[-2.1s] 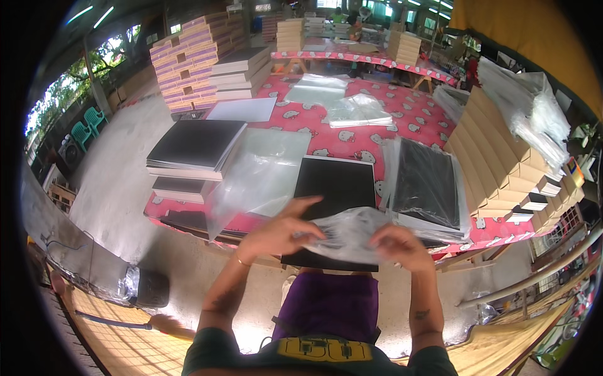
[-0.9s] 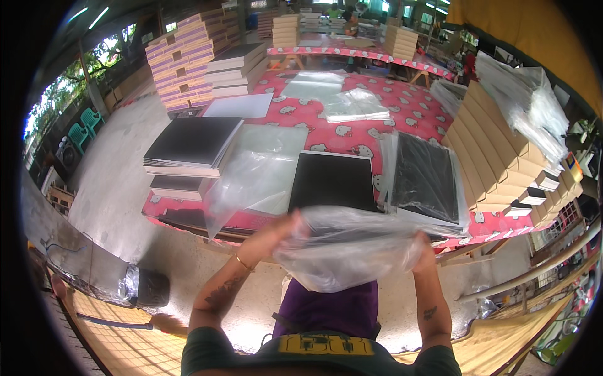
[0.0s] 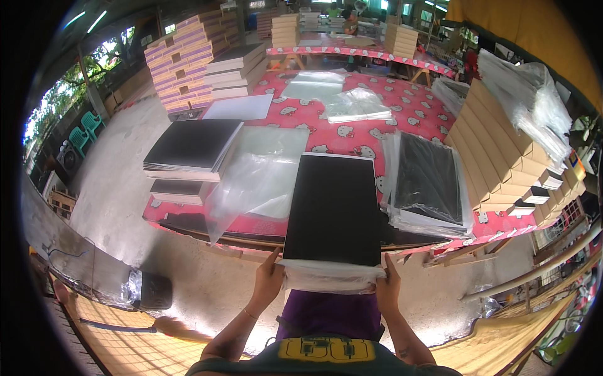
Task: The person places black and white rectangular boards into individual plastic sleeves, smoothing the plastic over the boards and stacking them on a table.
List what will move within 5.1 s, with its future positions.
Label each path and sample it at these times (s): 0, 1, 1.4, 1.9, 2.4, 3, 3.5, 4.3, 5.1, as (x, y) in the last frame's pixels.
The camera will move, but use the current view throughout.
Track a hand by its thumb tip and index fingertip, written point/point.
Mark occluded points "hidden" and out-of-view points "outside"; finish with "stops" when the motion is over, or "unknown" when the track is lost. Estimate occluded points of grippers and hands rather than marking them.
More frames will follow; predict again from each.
black and white board: (334, 209) (351, 147) (345, 120) (416, 129) (420, 181) (428, 185) stops
clear plastic sleeve: (332, 276) (351, 147) (345, 120) (417, 128) (420, 181) (428, 185) stops
clear plastic sleeve: (252, 185) (252, 185) (252, 185) (252, 185) (229, 205) (323, 233) (369, 230) (404, 230) (445, 273)
left hand: (280, 268)/(280, 250) (286, 197)/(289, 194) (287, 182)/(289, 176) (380, 208)/(382, 217) (244, 205)/(241, 207) (332, 209)/(327, 217) (330, 215)/(325, 225) (336, 224)/(336, 227) (339, 239)/(338, 234)
right hand: (380, 278)/(381, 258) (392, 207)/(390, 205) (402, 206)/(399, 204) (445, 186)/(447, 180) (464, 213)/(466, 215) (353, 244)/(335, 247) (371, 228)/(375, 215) (355, 241)/(352, 228) (377, 226)/(367, 213)

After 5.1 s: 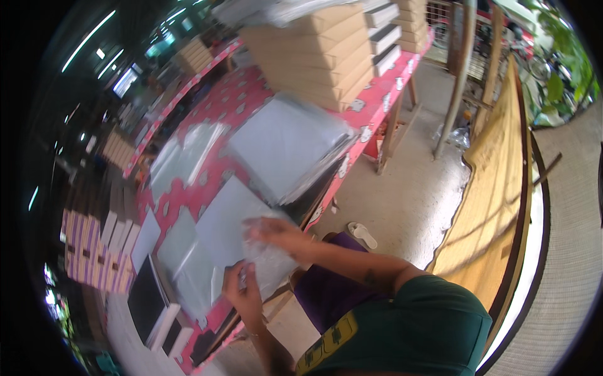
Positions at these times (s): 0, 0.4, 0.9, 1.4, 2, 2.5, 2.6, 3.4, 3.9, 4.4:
clear plastic sleeve: (267, 254) (229, 262) (201, 275) (183, 289) (178, 279) (189, 303) (185, 305) (210, 312) (204, 304) (231, 303)
left hand: (250, 266)/(247, 263) (269, 271)/(261, 264) (234, 247)/(240, 247) (231, 251)/(238, 250) (186, 279)/(190, 273) (251, 258)/(254, 260) (246, 259)/(248, 262) (254, 277)/(246, 264) (259, 292)/(256, 290) (274, 295)/(281, 290)
right hand: (253, 234)/(246, 228) (283, 235)/(279, 235) (276, 260)/(275, 259) (270, 228)/(264, 232) (286, 216)/(282, 218) (277, 255)/(276, 250) (280, 258)/(279, 249) (276, 243)/(283, 237) (301, 177)/(288, 189) (299, 210)/(299, 221)

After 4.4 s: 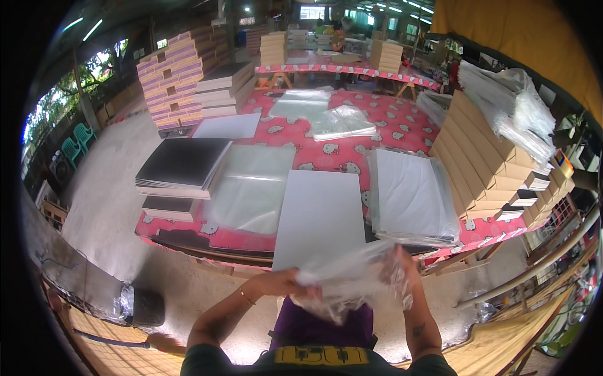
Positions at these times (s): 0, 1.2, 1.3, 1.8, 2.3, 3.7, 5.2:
black and white board: (320, 216) (322, 227) (326, 234) (331, 219) (322, 227) (378, 168) (415, 195)
clear plastic sleeve: (351, 280) (322, 288) (323, 287) (329, 232) (322, 231) (381, 172) (415, 195)
left hand: (315, 287)/(318, 287) (275, 280)/(273, 268) (275, 282)/(275, 276) (230, 210)/(232, 187) (284, 227)/(285, 218) (322, 230)/(328, 229) (296, 208)/(298, 207)
right hand: (390, 251)/(378, 257) (374, 283)/(375, 272) (377, 284)/(378, 277) (433, 230)/(428, 206) (383, 222)/(375, 214) (422, 230)/(426, 222) (310, 243)/(305, 230)

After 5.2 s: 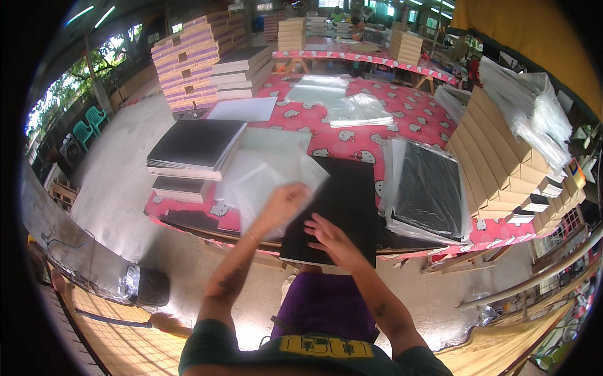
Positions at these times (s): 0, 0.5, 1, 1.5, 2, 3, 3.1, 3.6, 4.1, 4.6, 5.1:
clear plastic sleeve: (273, 188) (355, 215) (363, 229) (415, 241) (344, 224) (339, 226) (338, 240) (325, 242) (354, 225) (335, 253) (342, 274)
clear plastic sleeve: hidden hidden hidden (130, 161) (252, 180) stops
crumpled clear plastic sleeve: hidden (234, 175) (244, 195) stops
left hand: (306, 194)/(308, 193) (186, 172)/(195, 171) (340, 226)/(343, 215) (187, 168)/(183, 164) (282, 195)/(284, 199) (325, 223)/(320, 224) (319, 220)/(314, 225) (279, 242)/(284, 230) (293, 221)/(287, 208) (284, 213)/(307, 219) (284, 263)/(287, 263)
right hand: (318, 231)/(314, 217) (445, 220)/(436, 210) (357, 223)/(351, 215) (484, 234)/(481, 219) (412, 226)/(400, 217) (353, 237)/(351, 234) (359, 236)/(356, 230) (359, 261)/(354, 246) (402, 251)/(406, 243) (403, 283)/(388, 283) (417, 286)/(401, 284)

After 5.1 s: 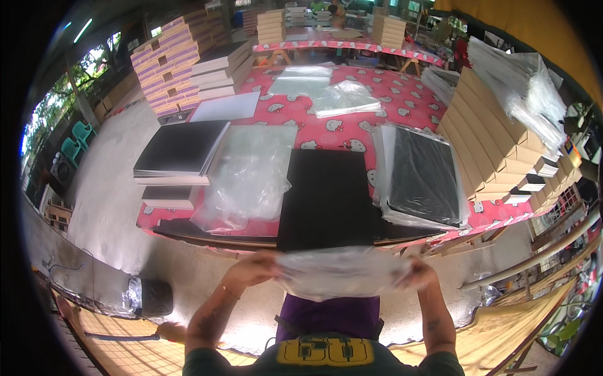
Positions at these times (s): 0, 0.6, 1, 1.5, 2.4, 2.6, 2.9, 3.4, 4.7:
black and white board: (326, 199) (325, 206) (328, 242) (336, 151) (428, 148) (426, 176) stops
clear plastic sleeve: (341, 273) (325, 275) (328, 282) (336, 150) (428, 147) (426, 176) stops
clear plastic sleeve: (243, 188) (243, 188) (243, 188) (243, 188) (243, 188) (243, 188) (245, 188) (348, 200) (335, 233)
left hand: (281, 265)/(284, 265) (275, 271)/(272, 252) (239, 263)/(244, 249) (272, 192)/(277, 188) (368, 223)/(369, 235) (274, 194)/(269, 173) (240, 177)/(236, 179) (300, 199)/(291, 183) (298, 230)/(305, 228)
right hand: (418, 278)/(403, 276) (378, 276)/(380, 257) (415, 286)/(411, 252) (388, 194)/(383, 189) (456, 203)/(457, 203) (461, 210)/(463, 210) (455, 211)/(476, 221) (398, 194)/(393, 197) (369, 250)/(358, 238)

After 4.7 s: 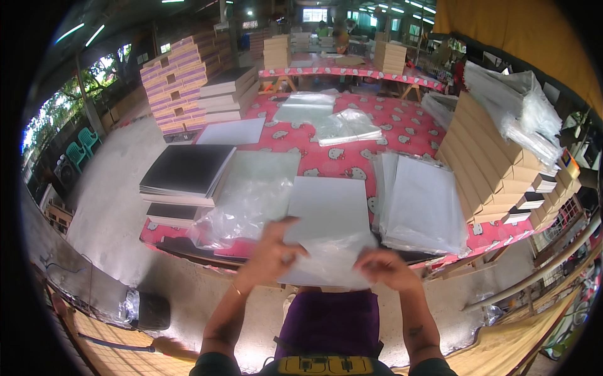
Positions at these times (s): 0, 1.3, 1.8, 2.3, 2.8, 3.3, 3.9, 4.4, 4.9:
black and white board: (327, 221) (327, 221) (327, 221) (325, 233) (327, 263) (330, 170) (411, 169) (421, 199) (427, 201)
clear plastic sleeve: (332, 256) (365, 292) (324, 295) (324, 296) (326, 294) (329, 171) (412, 171) (423, 199) (429, 202)
left hand: (298, 254)/(305, 253) (309, 292)/(321, 288) (276, 287)/(292, 280) (277, 288)/(278, 278) (230, 281)/(238, 256) (275, 224)/(277, 224) (379, 210)/(381, 217) (386, 228)/(385, 221) (390, 232)/(388, 229)
right hand: (366, 273)/(355, 262) (411, 299)/(397, 293) (385, 324)/(376, 318) (373, 295)/(376, 279) (429, 291)/(419, 262) (375, 223)/(371, 220) (448, 219)/(453, 215) (453, 232)/(456, 235) (475, 240)/(471, 241)

